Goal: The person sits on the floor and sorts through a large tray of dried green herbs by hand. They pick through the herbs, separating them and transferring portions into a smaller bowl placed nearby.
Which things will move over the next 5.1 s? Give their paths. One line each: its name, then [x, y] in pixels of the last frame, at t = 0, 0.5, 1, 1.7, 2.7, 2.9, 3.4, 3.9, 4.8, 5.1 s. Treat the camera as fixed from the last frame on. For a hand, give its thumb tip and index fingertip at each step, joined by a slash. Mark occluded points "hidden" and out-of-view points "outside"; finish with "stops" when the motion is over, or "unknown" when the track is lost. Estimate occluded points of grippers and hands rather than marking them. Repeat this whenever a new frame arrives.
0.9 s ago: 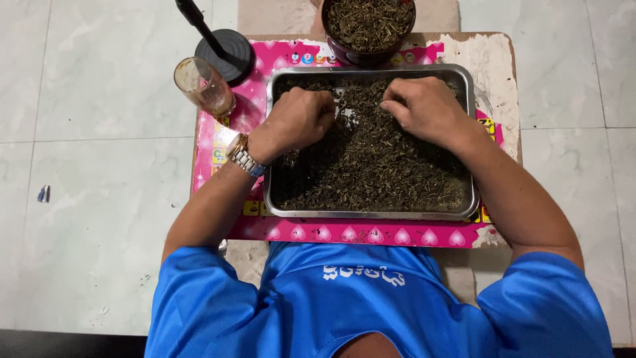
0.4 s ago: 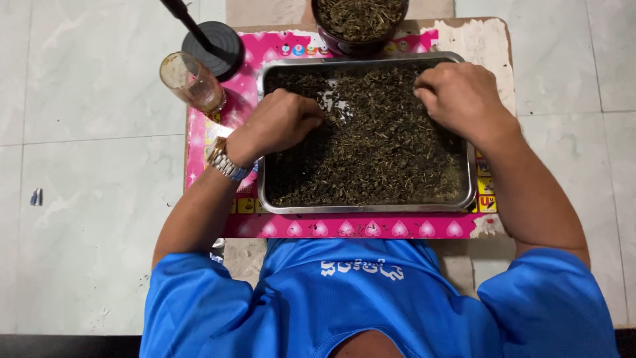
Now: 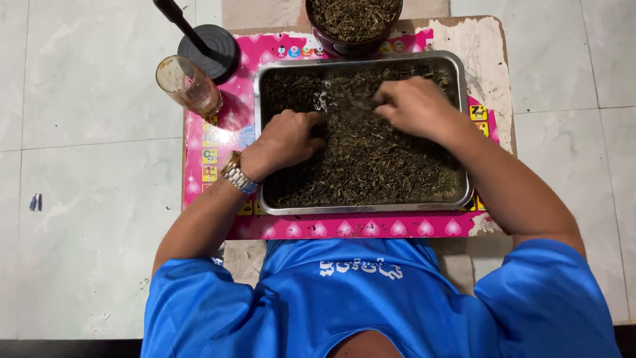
left hand: [317, 142]/[323, 120] [314, 140]/[325, 128] [318, 127]/[322, 120] [322, 135]/[322, 127] [318, 128]/[325, 120] [329, 136]/[335, 129] [342, 155]/[345, 148] [343, 150]/[346, 144] [363, 118]/[361, 121] [360, 116]/[352, 124]
right hand: [380, 113]/[375, 106] [375, 97]/[369, 90] [371, 112]/[366, 106] [361, 127]/[364, 124] [378, 24]/[372, 9] [402, 92]/[397, 88] [407, 119]/[409, 117] [403, 109]/[401, 110] [373, 123]/[371, 123] [371, 125]/[369, 125]

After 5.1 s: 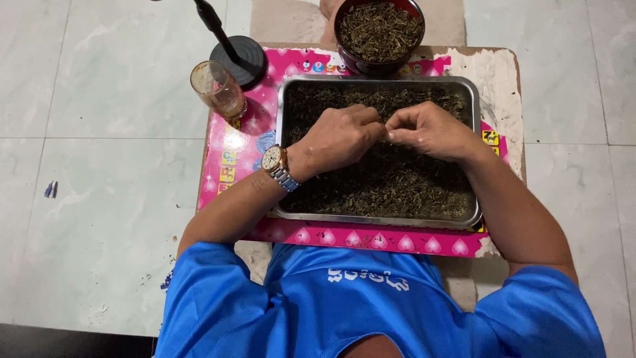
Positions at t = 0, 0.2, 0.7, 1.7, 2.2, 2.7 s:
left hand: [379, 131]/[371, 137] [377, 134]/[368, 139] [374, 133]/[369, 132] [357, 114]/[349, 106] [373, 143]/[378, 126] [370, 120]/[366, 117]
right hand: [388, 140]/[386, 140] [387, 141]/[383, 140] [389, 138]/[384, 134] [403, 138]/[402, 124] [386, 136]/[382, 125] [389, 118]/[384, 110]

